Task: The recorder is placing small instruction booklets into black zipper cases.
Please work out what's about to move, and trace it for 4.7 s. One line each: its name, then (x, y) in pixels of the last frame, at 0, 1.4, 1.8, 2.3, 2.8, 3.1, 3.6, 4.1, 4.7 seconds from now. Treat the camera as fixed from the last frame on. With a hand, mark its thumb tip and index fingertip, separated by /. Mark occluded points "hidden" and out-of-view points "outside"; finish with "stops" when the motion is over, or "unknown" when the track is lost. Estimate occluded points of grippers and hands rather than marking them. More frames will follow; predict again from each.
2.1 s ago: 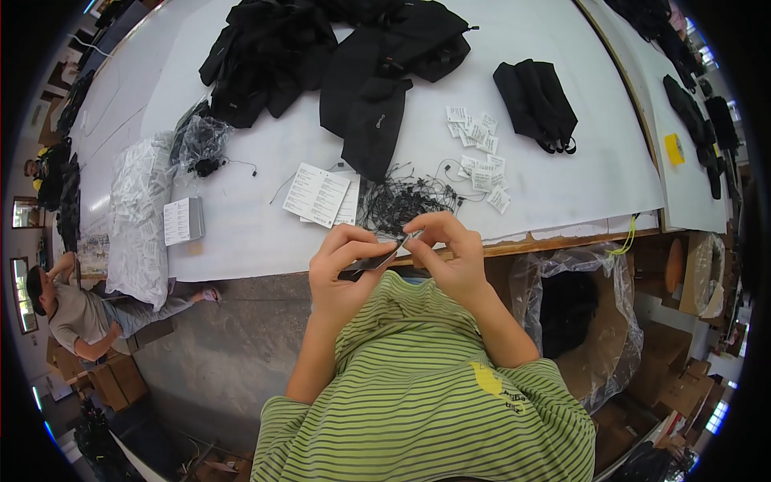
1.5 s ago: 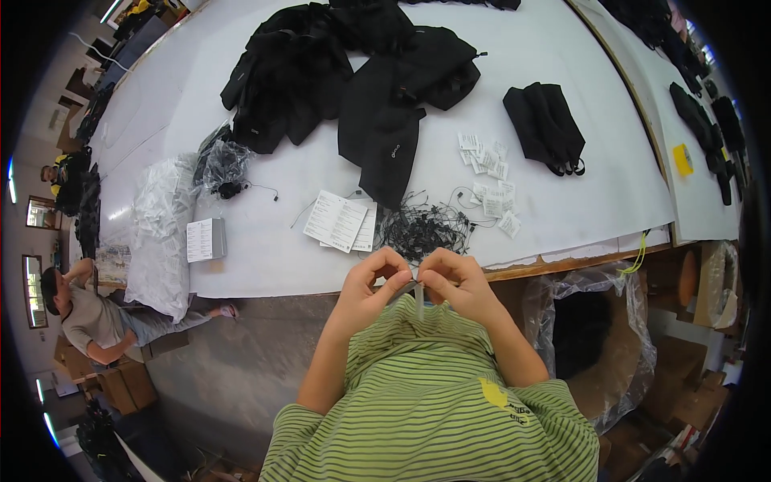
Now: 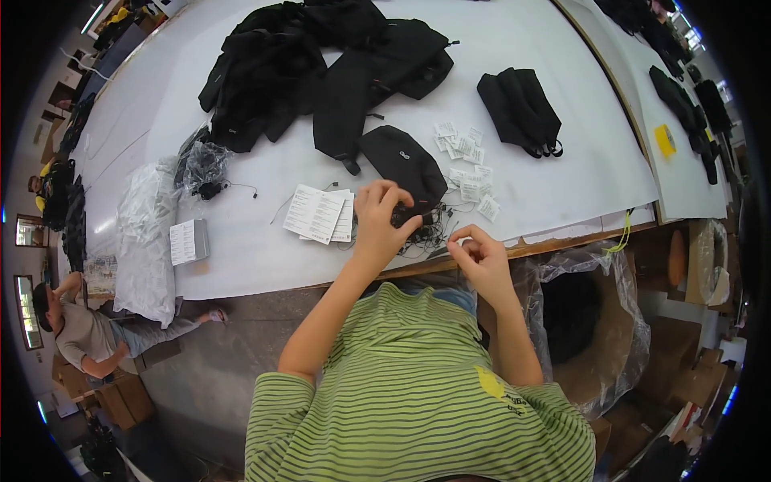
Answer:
black zipper case: (404, 163) (393, 199) (394, 199) (393, 198) (387, 197) (397, 183) (385, 216) (378, 239) (378, 253)
left hand: (417, 221)/(420, 209) (407, 262)/(405, 259) (407, 261)/(404, 260) (405, 262)/(402, 260) (414, 272)/(409, 271) (432, 290)/(429, 281) (379, 243)/(386, 226) (365, 262)/(374, 249) (354, 267)/(365, 265)
right hand: (451, 247)/(453, 246) (419, 244)/(418, 238) (414, 245)/(411, 239) (415, 245)/(414, 237) (405, 234)/(403, 229) (399, 219)/(403, 199) (422, 227)/(413, 211) (410, 246)/(398, 231) (410, 250)/(397, 236)

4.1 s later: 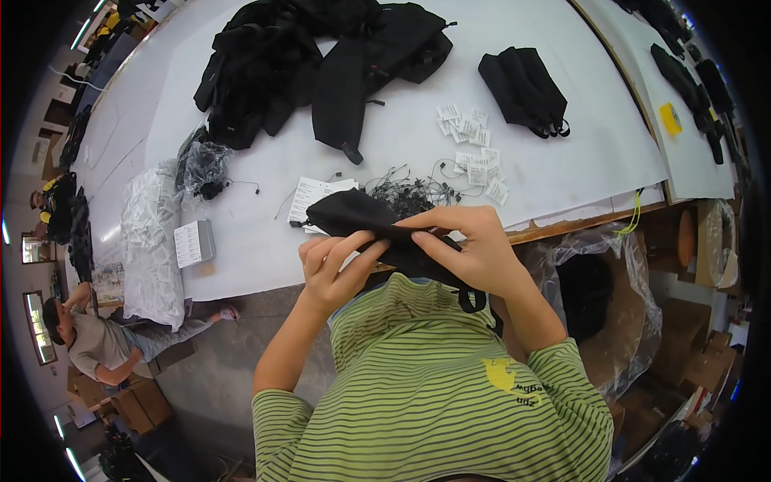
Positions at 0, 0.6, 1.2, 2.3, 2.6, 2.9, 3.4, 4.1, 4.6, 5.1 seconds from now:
black zipper case: (385, 231) (386, 247) (384, 251) (393, 247) (402, 246) (409, 250) (414, 254) (417, 253) (417, 283) (368, 284)
left hand: (373, 254)/(381, 241) (362, 260)/(373, 258) (356, 267)/(372, 265) (372, 261)/(390, 248) (381, 256)/(392, 245) (388, 262)/(398, 250) (389, 261)/(402, 249) (388, 281)/(404, 267) (397, 311)/(409, 293) (356, 294)/(355, 284)
right hand: (419, 237)/(406, 222) (419, 241)/(405, 227) (421, 243)/(406, 232) (436, 246)/(423, 232) (437, 242)/(425, 228) (440, 242)/(427, 229) (441, 244)/(427, 231) (441, 230)/(430, 220) (432, 252)/(420, 241) (481, 249)/(480, 243)

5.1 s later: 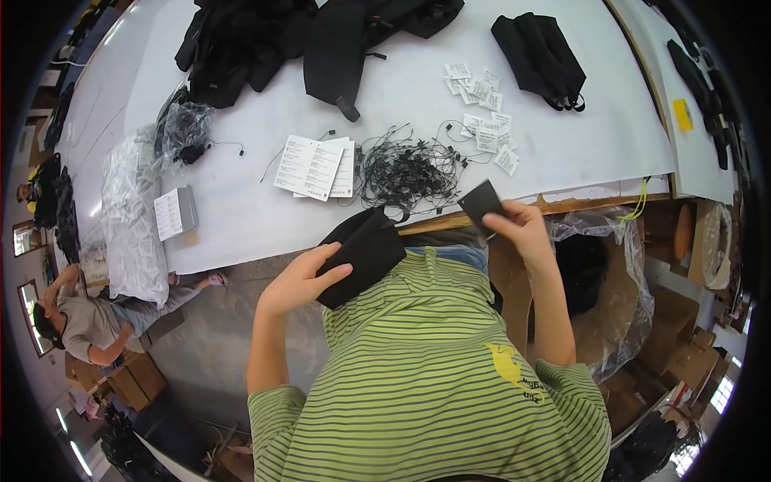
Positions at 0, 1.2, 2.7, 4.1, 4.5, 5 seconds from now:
black zipper case: (363, 254) (402, 251) (485, 234) (412, 205) (411, 204) (359, 184)
small gray instruction booklet with string: (482, 207) (485, 135) hidden hidden hidden hidden
left hand: (349, 266)/(347, 254) (408, 295)/(376, 292) (486, 142)/(483, 126) (415, 222)/(409, 185) (415, 208)/(412, 183) (343, 164)/(363, 157)
right hand: (486, 221)/(485, 215) (492, 126)/(474, 132) (506, 268)/(519, 254) (448, 149)/(426, 152) (446, 150)/(457, 143) (414, 253)/(419, 235)

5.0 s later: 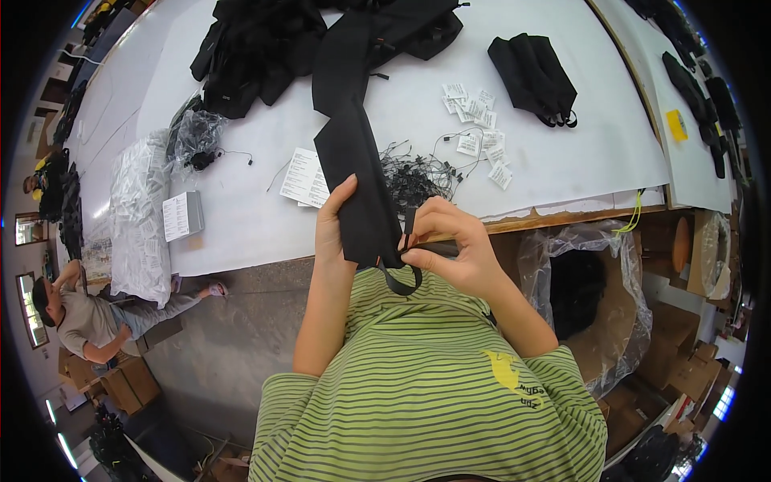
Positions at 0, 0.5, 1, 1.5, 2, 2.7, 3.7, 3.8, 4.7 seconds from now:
black zipper case: (360, 190) (394, 187) (409, 214) (551, 77) (567, 74) stops
small gray instruction booklet with string: hidden hidden hidden (314, 175) (314, 175) (312, 178) (362, 196) (366, 197) (375, 209)
left hand: (346, 175)/(365, 169) (349, 194)/(346, 169) (357, 202)/(359, 197) (322, 210)/(319, 182) (311, 206)/(310, 185) (322, 186)/(284, 165) (384, 202)/(352, 178) (397, 209)/(355, 178) (385, 204)/(375, 197)
right hand: (409, 256)/(414, 239) (435, 228)/(421, 180) (464, 199)/(458, 181) (573, 96)/(571, 84) (569, 82)/(582, 76) (496, 129)/(494, 114) (476, 175)/(476, 169) (475, 174)/(476, 170) (398, 192)/(402, 182)

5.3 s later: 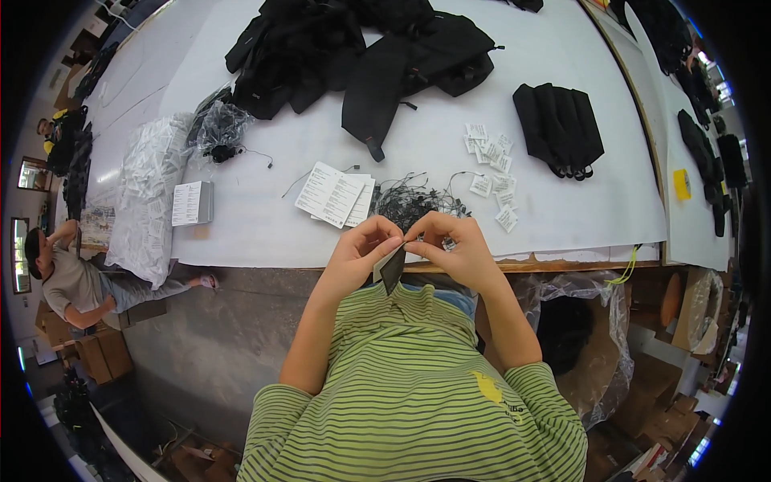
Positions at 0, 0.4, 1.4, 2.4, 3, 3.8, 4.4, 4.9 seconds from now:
black zipper case: (372, 95) (372, 95) (394, 168) (391, 174) (397, 171) (440, 190) (421, 186) (424, 218)
small gray instruction booklet with string: (390, 266) (400, 237) hidden (432, 221) (436, 231) (527, 200) (472, 236) (472, 236)
left hand: (397, 239)/(399, 239) (393, 189)/(386, 186) (408, 227)/(409, 218) (418, 243)/(413, 240) (435, 242)/(431, 236) (415, 182)/(427, 167) (405, 217)/(421, 199) (399, 237)/(409, 228)
right hand: (408, 247)/(413, 240) (416, 230)/(416, 233) (422, 232)/(423, 224) (435, 232)/(436, 228) (446, 239)/(447, 236) (552, 229)/(553, 212) (448, 208)/(444, 195) (467, 225)/(459, 216)

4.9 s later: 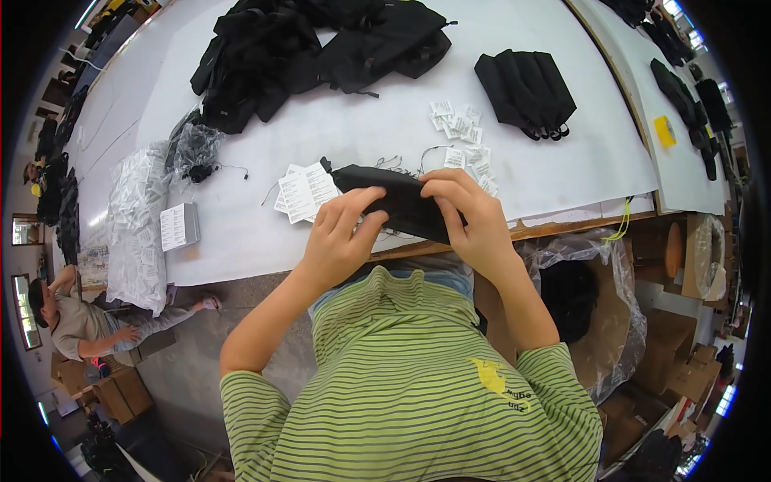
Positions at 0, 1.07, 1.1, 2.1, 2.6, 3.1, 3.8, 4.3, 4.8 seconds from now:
black zipper case: (400, 201) (391, 231) (391, 232) (374, 274) (367, 281) (378, 291) (384, 285) (382, 287) (387, 281)
small gray instruction booklet with string: (447, 209) (447, 209) (447, 209) (444, 234) (479, 246) (511, 199) (455, 197) (451, 193) (448, 192)
left hand: (375, 222)/(382, 212) (377, 253)/(383, 241) (377, 253)/(383, 242) (348, 291)/(339, 283) (346, 305)/(338, 294) (360, 312)/(357, 310) (375, 314)/(363, 312) (371, 315)/(362, 309) (373, 308)/(360, 304)
right hand: (440, 198)/(429, 190) (414, 247)/(412, 239) (414, 248)/(412, 240) (432, 284)/(422, 250) (464, 264)/(466, 233) (520, 185)/(508, 187) (472, 186)/(452, 200) (469, 184)/(450, 199) (457, 185)/(443, 199)

